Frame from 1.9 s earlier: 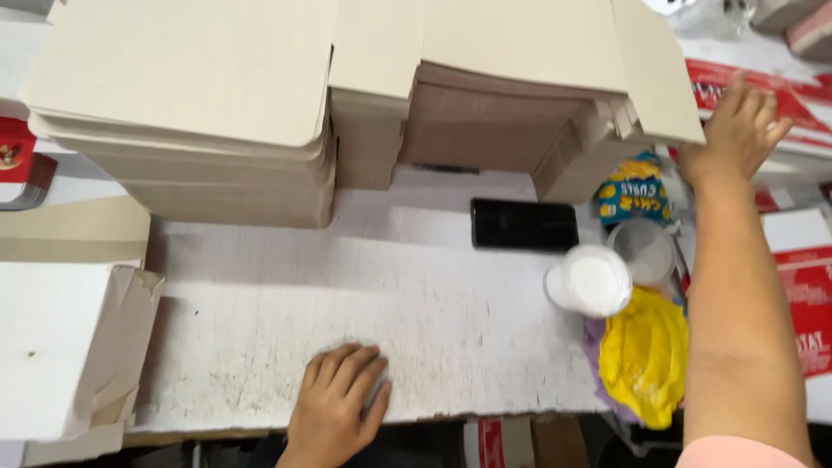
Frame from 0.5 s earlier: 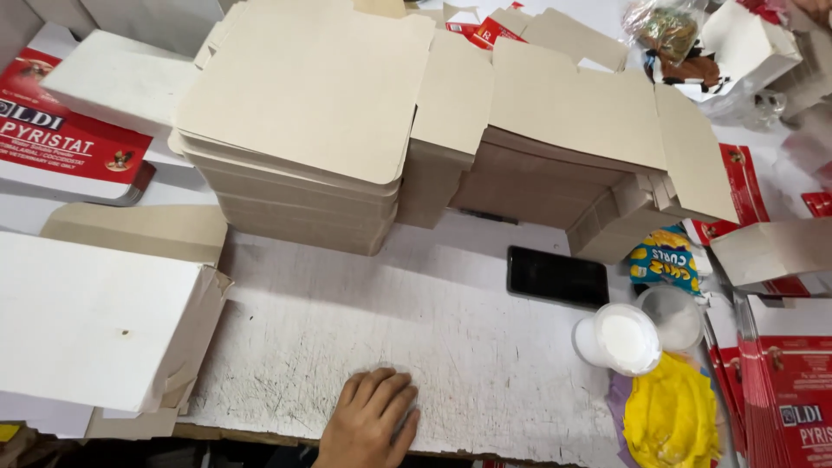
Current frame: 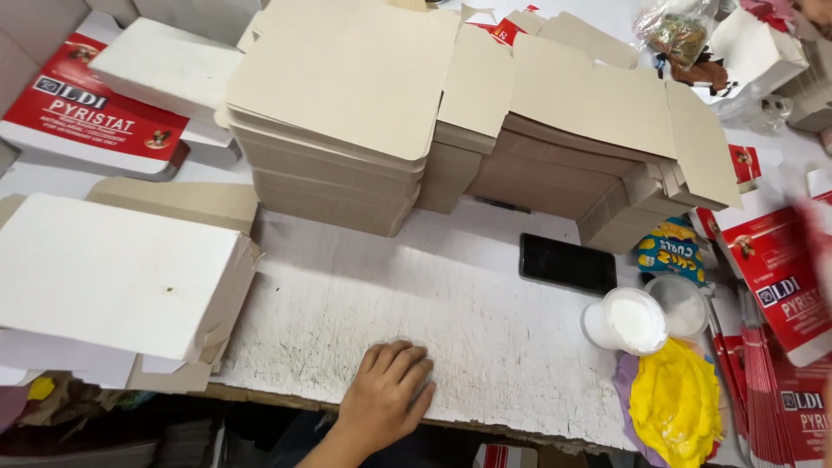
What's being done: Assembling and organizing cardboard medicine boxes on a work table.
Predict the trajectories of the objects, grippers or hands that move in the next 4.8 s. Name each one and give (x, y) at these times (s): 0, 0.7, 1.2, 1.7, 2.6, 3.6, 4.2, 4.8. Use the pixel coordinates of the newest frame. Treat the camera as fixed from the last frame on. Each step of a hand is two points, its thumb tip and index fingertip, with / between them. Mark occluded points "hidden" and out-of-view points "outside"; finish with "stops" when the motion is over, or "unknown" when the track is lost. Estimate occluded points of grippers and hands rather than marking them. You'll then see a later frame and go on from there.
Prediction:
red and white Pyristat medicine box: hidden (373, 374) (363, 392) (372, 405) outside (378, 432) (395, 428) (390, 424)
left hand: (430, 383)/(427, 362) (302, 384)/(283, 327) (270, 398)/(271, 355) (273, 410)/(277, 365) (258, 401)/(277, 401) (321, 370)/(324, 333) (366, 403)/(328, 342) (365, 401)/(328, 341)

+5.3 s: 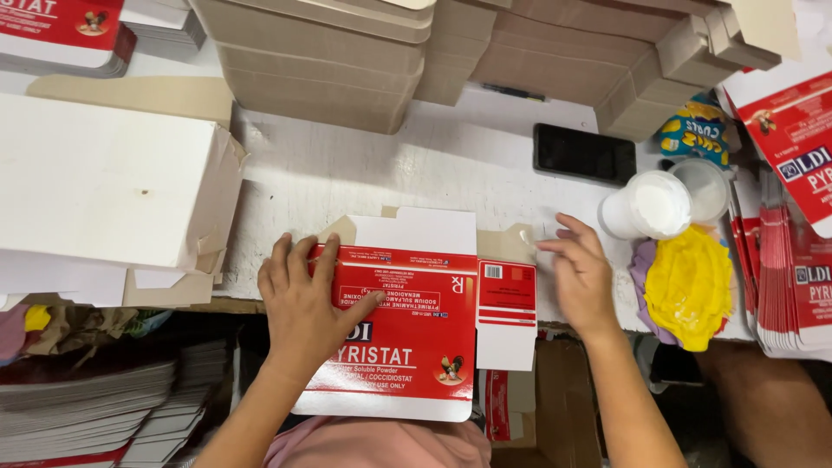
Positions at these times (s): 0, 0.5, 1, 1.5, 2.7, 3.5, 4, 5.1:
red and white Pyristat medicine box: (403, 319) (413, 319) (404, 320) (434, 340) (397, 321) (397, 329) (386, 327) (394, 338)
left hand: (379, 297)/(330, 239) (383, 298)/(333, 244) (385, 298)/(330, 247) (362, 268)/(359, 229) (389, 290)/(360, 225) (379, 256)/(349, 248) (453, 296)/(453, 255) (406, 329)/(395, 320)
right hand: (556, 258)/(535, 241) (378, 265)/(351, 237) (439, 238)/(435, 196) (507, 265)/(546, 204) (522, 273)/(567, 215) (515, 247)/(528, 204) (490, 256)/(510, 213) (470, 335)/(487, 276)

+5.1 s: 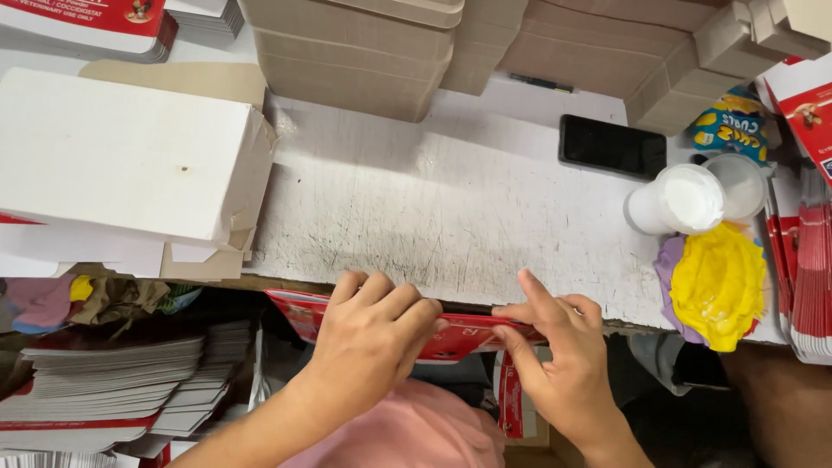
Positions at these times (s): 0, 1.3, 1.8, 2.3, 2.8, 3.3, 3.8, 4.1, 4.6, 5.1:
red and white Pyristat medicine box: (422, 331) (430, 303) (426, 303) (431, 295) (354, 203) stops
red and white Pyristat medicine box: (809, 124) (809, 124) (668, 174) (542, 220) (430, 261) (417, 308) (409, 311) (405, 312) (480, 331) (423, 307)
left hand: (438, 322)/(428, 313) (442, 290)/(432, 230) (436, 288)/(436, 259) (444, 302)/(437, 251) (368, 260)/(388, 249) (319, 250)/(356, 251) (315, 243)/(346, 240) (317, 244)/(338, 247) (404, 219)/(409, 243) (366, 248)/(353, 201)
right hand: (501, 333)/(523, 273) (534, 207)/(559, 173) unknown

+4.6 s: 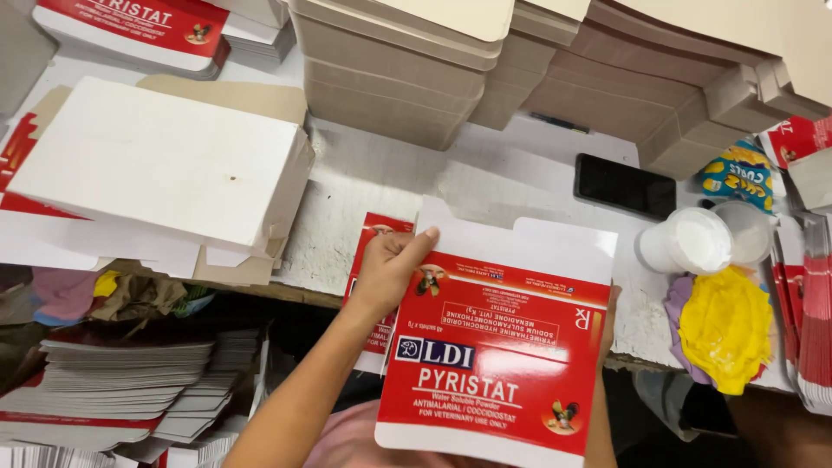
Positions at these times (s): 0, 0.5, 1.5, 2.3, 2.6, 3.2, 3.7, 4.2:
red and white Pyristat medicine box: (501, 344) (446, 318) (452, 322) (455, 318) (450, 315) (444, 318) (436, 309) (464, 323)
left hand: (429, 235)/(431, 258) (389, 261)/(380, 216) (433, 300)/(398, 224) (436, 299)/(386, 228) (433, 298)/(385, 229) (431, 296)/(377, 232) (426, 286)/(383, 239) (414, 237)/(416, 213)
right hand: (584, 283)/(589, 243) (560, 298)/(603, 246) (653, 266)/(690, 245) (631, 283)/(632, 249) (593, 279)/(579, 256) (431, 263)/(410, 229) (520, 263)/(530, 216) (560, 257)/(602, 211)

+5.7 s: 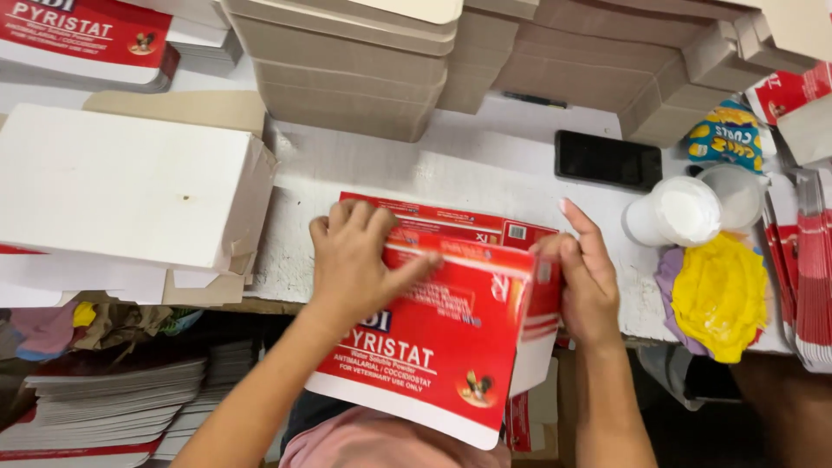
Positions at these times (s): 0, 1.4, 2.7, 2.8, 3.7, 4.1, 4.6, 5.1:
red and white Pyristat medicine box: (449, 221) (429, 298) (463, 315) (470, 324) (467, 319) (457, 303) (449, 290) (365, 290)
red and white Pyristat medicine box: (429, 331) (417, 346) (447, 367) (450, 370) (456, 360) (443, 349) (432, 352) (418, 363)
left hand: (439, 265)/(396, 213) (338, 301)/(332, 297) (317, 311)/(362, 298) (347, 298)/(367, 306) (379, 334)/(370, 319) (335, 318)/(365, 297) (413, 262)/(380, 284) (520, 322)/(479, 303)
right hand: (572, 243)/(572, 205) (559, 322)/(637, 264) (611, 340)/(683, 291) (616, 339)/(693, 288) (613, 326)/(700, 277) (588, 324)/(676, 264) (540, 310)/(611, 246) (526, 320)/(599, 256)

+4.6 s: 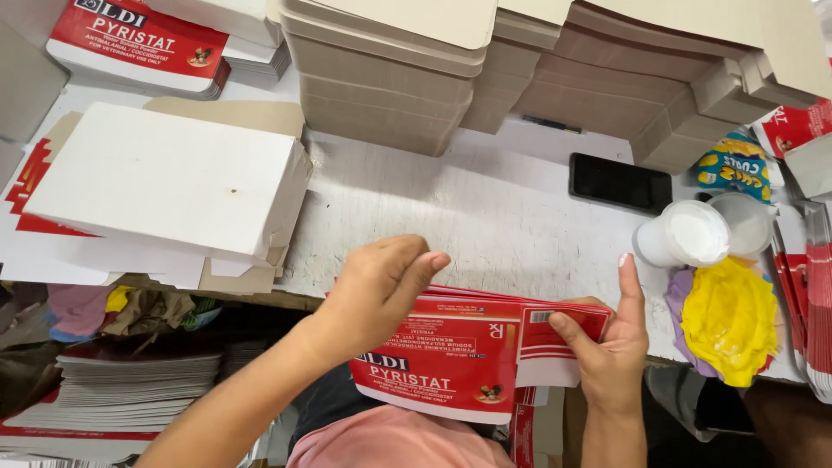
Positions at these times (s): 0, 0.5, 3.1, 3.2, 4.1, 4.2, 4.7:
red and white Pyristat medicine box: (468, 294) (391, 288) hidden hidden hidden hidden hidden
left hand: (441, 262)/(408, 282) (543, 322)/(502, 304) (756, 451)/(762, 421) (628, 336)/(621, 357) (240, 388)/(289, 407) (108, 446)/(181, 452) (402, 365)/(393, 367)

